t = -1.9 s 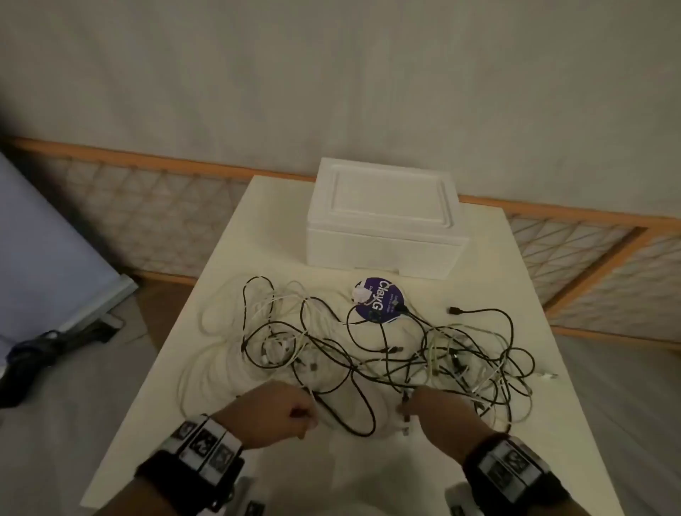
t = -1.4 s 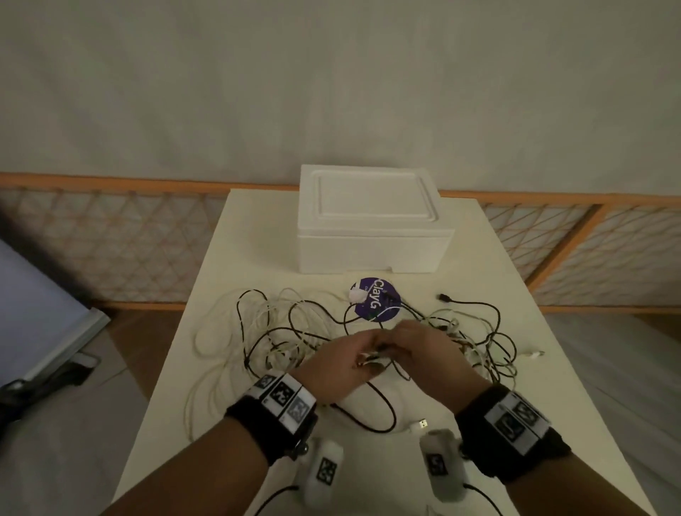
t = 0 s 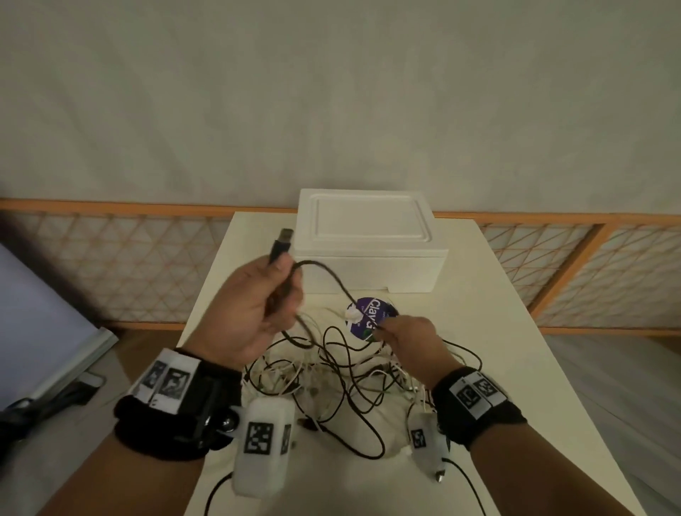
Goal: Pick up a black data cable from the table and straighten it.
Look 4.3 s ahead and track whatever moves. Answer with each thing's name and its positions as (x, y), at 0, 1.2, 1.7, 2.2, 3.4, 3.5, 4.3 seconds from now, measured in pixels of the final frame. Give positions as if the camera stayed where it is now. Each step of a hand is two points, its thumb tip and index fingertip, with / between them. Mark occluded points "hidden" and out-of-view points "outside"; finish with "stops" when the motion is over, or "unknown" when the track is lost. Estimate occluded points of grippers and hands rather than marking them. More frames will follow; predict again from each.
thick black USB cable: (332, 275) (350, 138) (401, 257) (497, 248) (485, 239) (529, 345) (575, 280)
left hand: (286, 256)/(296, 280) (337, 335)/(346, 333) (332, 279)/(340, 272) (359, 329)/(358, 331) (338, 332)/(332, 335) (340, 323)/(337, 327) (341, 315)/(352, 327)
right hand: (377, 331)/(372, 341) (390, 230)/(377, 240) (337, 324)/(334, 327) (347, 276)/(350, 271) (349, 283)/(354, 277) (347, 301)/(346, 301) (395, 226)/(388, 261)

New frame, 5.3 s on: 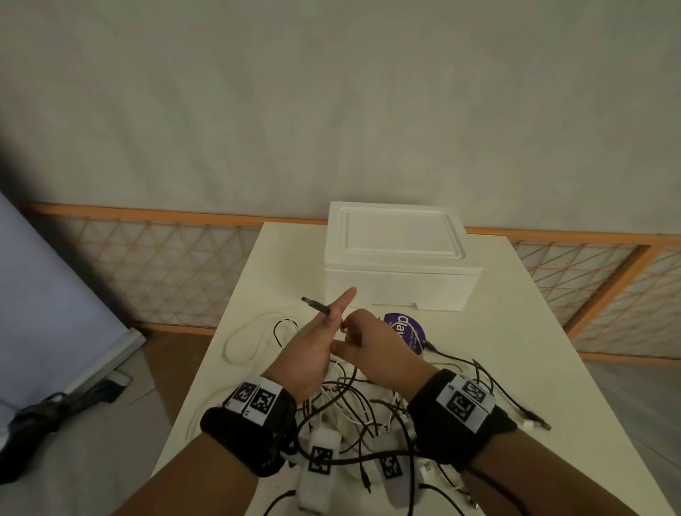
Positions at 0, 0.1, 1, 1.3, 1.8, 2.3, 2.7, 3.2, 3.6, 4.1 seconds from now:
thick black USB cable: (388, 455) (385, 455) (321, 350) (356, 384) (350, 349) (384, 422) (394, 324) (420, 352) (487, 380) (506, 369)
left hand: (340, 299)/(356, 290) (337, 304)/(360, 296) (178, 313)/(179, 320) (322, 317)/(332, 324) (273, 324)/(278, 340) (389, 347)/(399, 358) (299, 329)/(292, 343) (243, 371)/(233, 386) (341, 345)/(348, 339) (277, 326)/(314, 363)
right hand: (331, 337)/(341, 335) (328, 343)/(333, 352) (412, 354)/(406, 362) (389, 346)/(378, 341) (433, 362)/(428, 375) (394, 350)/(393, 348) (472, 319)/(464, 318) (569, 326)/(566, 329) (488, 360)/(481, 315) (389, 355)/(383, 367)

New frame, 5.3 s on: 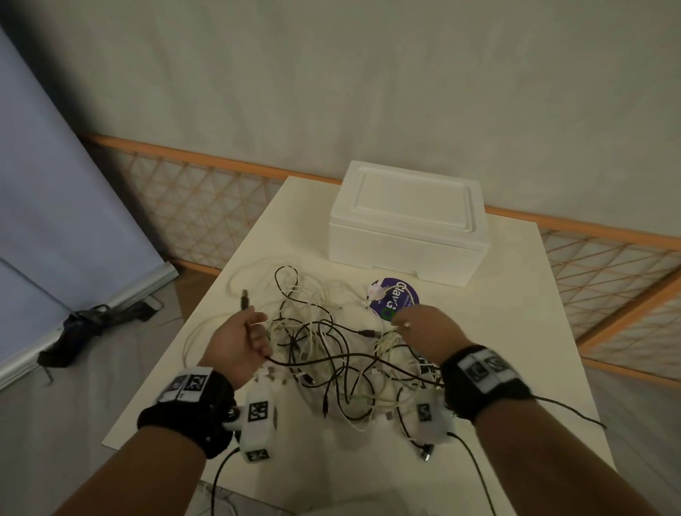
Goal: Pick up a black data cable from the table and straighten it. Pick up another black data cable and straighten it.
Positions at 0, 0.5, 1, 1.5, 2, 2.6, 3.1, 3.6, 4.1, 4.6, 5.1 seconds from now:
thick black USB cable: (410, 375) (365, 365) (361, 340) (444, 400) (455, 425) (482, 441) (537, 470) (520, 431) (393, 361) (446, 412) (339, 344)
black USB cable: (335, 346) (333, 333) (297, 339) (301, 340) (299, 333) (298, 296) (309, 320) (326, 335) (346, 316) (363, 365) (319, 340)
left hand: (255, 310)/(263, 322) (283, 301)/(290, 310) (311, 275)/(326, 271) (298, 270)/(304, 279) (276, 261)/(280, 266) (288, 267)/(299, 271) (291, 279)/(309, 287) (285, 275)/(289, 291) (216, 236)/(196, 252) (286, 269)/(272, 293) (225, 291)/(224, 302)
right hand: (401, 322)/(394, 319) (360, 321)/(361, 318) (322, 273)/(318, 248) (305, 274)/(298, 280) (282, 328)/(274, 336) (291, 304)/(293, 318) (310, 326)/(318, 345) (334, 325)/(340, 335) (413, 338)/(421, 349) (502, 311)/(490, 291) (351, 350)/(361, 357)

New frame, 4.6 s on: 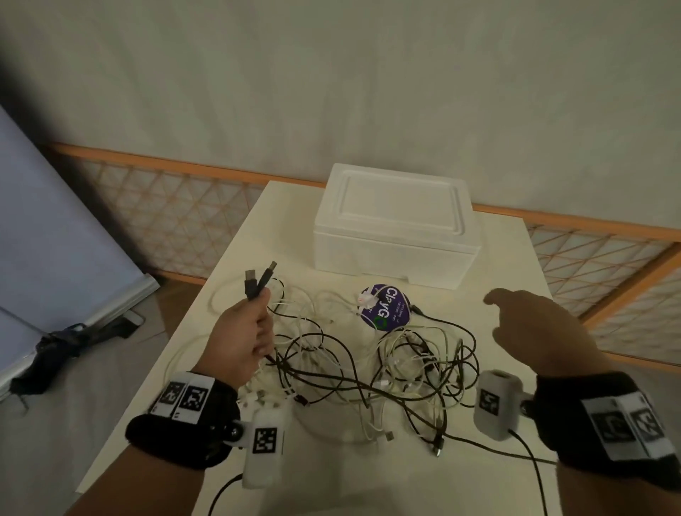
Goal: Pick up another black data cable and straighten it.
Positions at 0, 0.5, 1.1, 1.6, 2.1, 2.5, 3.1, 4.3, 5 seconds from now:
thick black USB cable: (447, 435) (330, 366) (363, 378) (531, 456) (549, 462) (559, 467) (324, 352) (322, 430) (312, 382)
black USB cable: (356, 385) (308, 362) (335, 372) (303, 319) (323, 337) (321, 338) (319, 349) (317, 434) (304, 376)
thin black data cable: hidden hidden hidden hidden hidden hidden hidden (303, 288) (312, 380)
left hand: (269, 289)/(254, 317) (204, 315)/(203, 329) (215, 340)/(221, 351) (313, 314)/(323, 311) (324, 333)/(320, 355) (315, 325)/(327, 326) (278, 320)/(289, 326) (267, 369)/(253, 382) (259, 326)/(293, 347)
right hand: (499, 322)/(484, 299) (344, 374)/(354, 378) (414, 386)/(432, 403) (307, 330)/(306, 326) (316, 343)/(323, 359) (324, 344)/(326, 364) (338, 352)/(349, 380) (324, 302)/(313, 310) (318, 377)/(310, 380)

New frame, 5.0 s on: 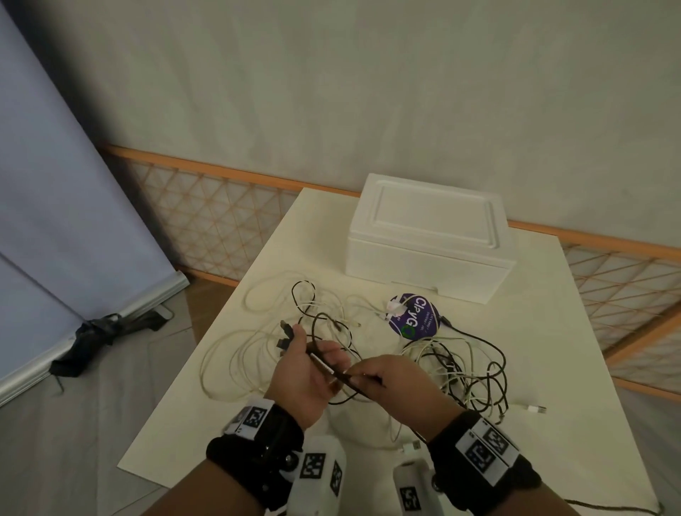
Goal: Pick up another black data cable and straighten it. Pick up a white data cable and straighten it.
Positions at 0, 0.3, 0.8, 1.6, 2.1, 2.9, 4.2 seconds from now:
thick black USB cable: (346, 381) (335, 374) (386, 414) (400, 404) (405, 411) (414, 380) (397, 371)
black USB cable: (338, 375) (333, 371) (363, 425) (386, 402) (409, 423) (411, 374) (394, 370)
thin black data cable: (346, 379) (339, 375) (369, 365) (420, 291) (422, 360) (380, 342) (393, 365)
left hand: (297, 323)/(330, 346) (309, 326)/(345, 341) (223, 305)/(226, 320) (411, 316)/(409, 312) (426, 346)/(427, 341) (420, 291)/(421, 291) (351, 292)/(371, 319)
right hand: (351, 376)/(343, 379) (344, 375)/(348, 390) (424, 371)/(429, 379) (405, 326)/(407, 328) (431, 307)/(425, 307) (396, 326)/(397, 327) (395, 387)/(405, 391)

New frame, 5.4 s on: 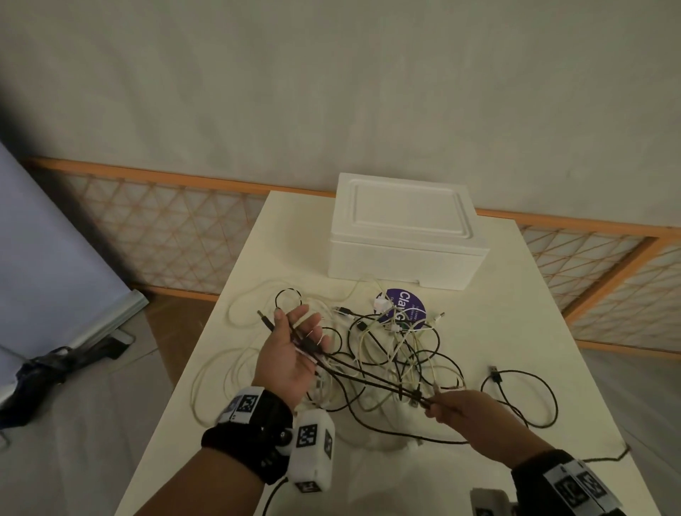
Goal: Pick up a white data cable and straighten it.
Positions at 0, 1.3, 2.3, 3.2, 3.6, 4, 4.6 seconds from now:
thick black USB cable: (383, 385) (360, 356) (352, 390) (374, 436) (379, 432) (401, 397) (391, 392)
black USB cable: (372, 378) (355, 353) (344, 388) (369, 445) (379, 439) (407, 418) (386, 389)
thin black data cable: (367, 420) (357, 347) (344, 384) (366, 433) (377, 429) (401, 382) (381, 383)
white data cable: hidden hidden hidden (359, 383) (348, 363) (387, 356) (366, 337)
left hand: (280, 309)/(309, 309) (300, 303)/(315, 312) (258, 324)/(272, 351) (328, 360)/(318, 369) (337, 346)/(350, 361) (319, 328)/(332, 331) (337, 313)/(343, 311)
right hand: (428, 408)/(426, 421) (376, 356)/(367, 352) (372, 405)/(377, 403) (370, 414)/(371, 398) (352, 367)/(350, 361) (437, 381)/(447, 391) (380, 343)/(379, 343)

